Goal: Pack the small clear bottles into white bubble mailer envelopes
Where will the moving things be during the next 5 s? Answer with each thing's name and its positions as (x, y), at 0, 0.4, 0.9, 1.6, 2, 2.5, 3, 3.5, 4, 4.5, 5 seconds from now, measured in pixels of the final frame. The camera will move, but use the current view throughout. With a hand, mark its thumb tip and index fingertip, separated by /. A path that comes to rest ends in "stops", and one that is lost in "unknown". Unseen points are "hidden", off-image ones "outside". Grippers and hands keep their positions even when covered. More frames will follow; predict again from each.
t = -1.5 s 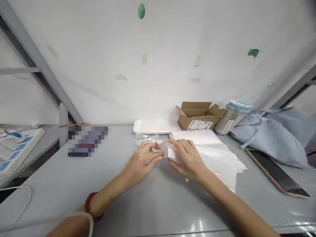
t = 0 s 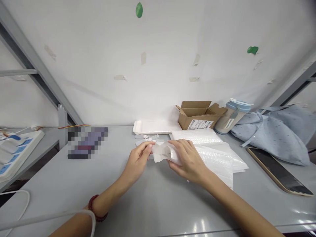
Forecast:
white bubble mailer envelope: (195, 161) (196, 163) (192, 161) (185, 153) (185, 156) (192, 151) (193, 150) (193, 149) (190, 151) (187, 154) (182, 160)
small clear bottle: (152, 149) (159, 154) hidden hidden hidden hidden hidden hidden hidden hidden hidden
thin white applicator stick: hidden hidden hidden hidden hidden (144, 136) (142, 135) (141, 133) (152, 143) (151, 142) hidden
left hand: (152, 144)/(156, 144) (160, 148)/(166, 153) (162, 152)/(164, 158) (160, 152)/(155, 159) (162, 155)/(153, 167) (135, 137)/(138, 133) (134, 138)/(135, 135) (133, 132)/(131, 132) (152, 148)/(151, 144) (150, 142)/(150, 139) (160, 158)/(156, 161)
right hand: (171, 158)/(168, 144) (170, 159)/(167, 145) (171, 164)/(167, 146) (179, 155)/(168, 142) (178, 160)/(164, 149) (181, 147)/(176, 135) (182, 147)/(176, 135) (182, 147)/(176, 135) (179, 151)/(173, 139) (176, 155)/(168, 143) (173, 162)/(161, 153)

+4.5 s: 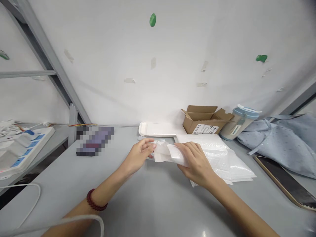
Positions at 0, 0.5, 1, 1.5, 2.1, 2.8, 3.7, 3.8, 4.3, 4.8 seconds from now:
white bubble mailer envelope: (193, 158) (188, 163) (182, 158) (183, 156) (183, 153) (182, 159) (182, 159) (182, 161) (188, 159) (191, 156)
left hand: (156, 144)/(155, 141) (165, 160)/(161, 163) (165, 155)/(166, 155) (169, 157)/(169, 160) (170, 161)/(167, 165) (173, 167)/(172, 162) (170, 162)/(169, 161) (171, 166)/(169, 170) (168, 159)/(167, 183) (168, 167)/(175, 159)
right hand: (181, 158)/(174, 146) (179, 166)/(167, 155) (178, 163)/(166, 154) (178, 159)/(167, 150) (176, 163)/(165, 156) (180, 159)/(170, 154) (178, 162)/(167, 155) (176, 162)/(166, 155) (177, 163)/(167, 156) (185, 156)/(177, 154)

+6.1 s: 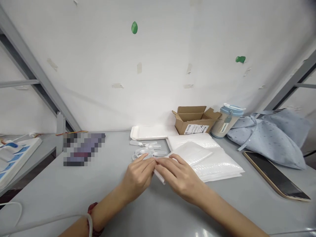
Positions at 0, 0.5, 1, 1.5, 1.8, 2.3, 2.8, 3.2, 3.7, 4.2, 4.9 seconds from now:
white bubble mailer envelope: (183, 159) (178, 168) (176, 165) (180, 163) (173, 165) hidden hidden (200, 142) (200, 142) (188, 141) (188, 141)
left hand: (151, 166)/(159, 167) (154, 167)/(160, 165) (152, 164)/(159, 164) (156, 170)/(163, 167) (154, 168)/(161, 166) (150, 158)/(158, 158) (171, 141)/(169, 141) (177, 142)/(175, 142) (168, 136)/(169, 138) (153, 137)/(152, 137) (151, 129)/(152, 131)
right hand: (165, 170)/(156, 167) (163, 177)/(157, 173) (162, 169)/(157, 167) (166, 162)/(163, 166) (167, 160)/(162, 161) (188, 147)/(176, 144) (180, 143)/(183, 125) (185, 146)/(180, 134) (183, 148)/(183, 137) (181, 144)/(183, 140) (180, 144)/(182, 136)

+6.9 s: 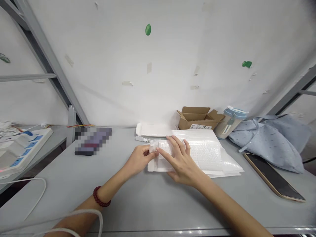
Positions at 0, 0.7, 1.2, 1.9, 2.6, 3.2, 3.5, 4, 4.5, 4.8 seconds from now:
white bubble mailer envelope: (185, 157) (189, 159) (194, 156) (193, 158) (192, 161) (200, 154) (200, 154) (198, 155) (194, 155) (189, 155)
small clear bottle: hidden hidden (150, 155) (150, 149) hidden hidden hidden hidden hidden hidden
thin white applicator stick: hidden hidden hidden hidden hidden (150, 144) (149, 144) (140, 137) (153, 137) (156, 143)
left hand: (159, 152)/(157, 158) (153, 147)/(151, 152) (145, 156)/(146, 155) (151, 150)/(154, 148) (158, 158)/(162, 168) (144, 147)/(144, 148) (142, 146)/(143, 149) (136, 134)/(136, 137) (146, 137)/(145, 139) (152, 144)/(152, 144)
right hand: (171, 168)/(158, 150) (174, 157)/(164, 149) (175, 154)/(172, 139) (174, 157)/(168, 142) (172, 163)/(163, 150) (179, 147)/(178, 135) (178, 147)/(177, 136) (178, 148)/(176, 137) (176, 152)/(171, 141) (176, 154)/(170, 143)

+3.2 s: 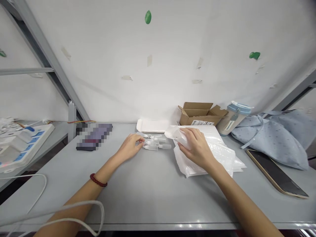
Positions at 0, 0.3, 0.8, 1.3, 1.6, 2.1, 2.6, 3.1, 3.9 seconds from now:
white bubble mailer envelope: (201, 149) (201, 150) (200, 150) (196, 151) (192, 151) (197, 159) (195, 158) (188, 160) (186, 158)
thin white applicator stick: (151, 140) (150, 140) (140, 133) (153, 133) (156, 139) (162, 147) hidden hidden hidden
left hand: (145, 143)/(145, 144) (143, 142)/(143, 145) (136, 130)/(136, 132) (146, 133)/(145, 134) (153, 139)/(153, 140) (161, 146)/(165, 146) (164, 153)/(162, 153) (170, 162)/(158, 165) (168, 154)/(165, 155)
right hand: (180, 142)/(179, 131) (179, 143)/(178, 132) (179, 144)/(178, 132) (177, 148)/(172, 137) (176, 150)/(171, 138) (175, 153)/(168, 143) (176, 160)/(166, 146) (171, 174)/(156, 160) (170, 162)/(160, 148)

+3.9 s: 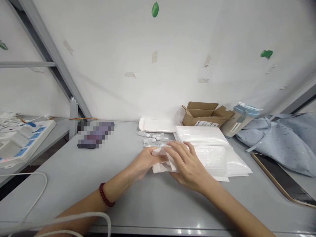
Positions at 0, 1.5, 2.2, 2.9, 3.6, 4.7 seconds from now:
white bubble mailer envelope: (191, 160) (183, 155) (185, 149) (192, 148) (196, 156) (204, 131)
left hand: (172, 156)/(168, 156) (171, 163)/(172, 153) (162, 145)/(163, 150) (161, 145)/(164, 150) (166, 154)/(172, 154) (184, 128)/(182, 134)
right hand: (174, 164)/(164, 149) (170, 166)/(159, 155) (180, 152)/(168, 143) (178, 154)/(167, 144) (181, 155)/(172, 150) (198, 133)/(198, 134)

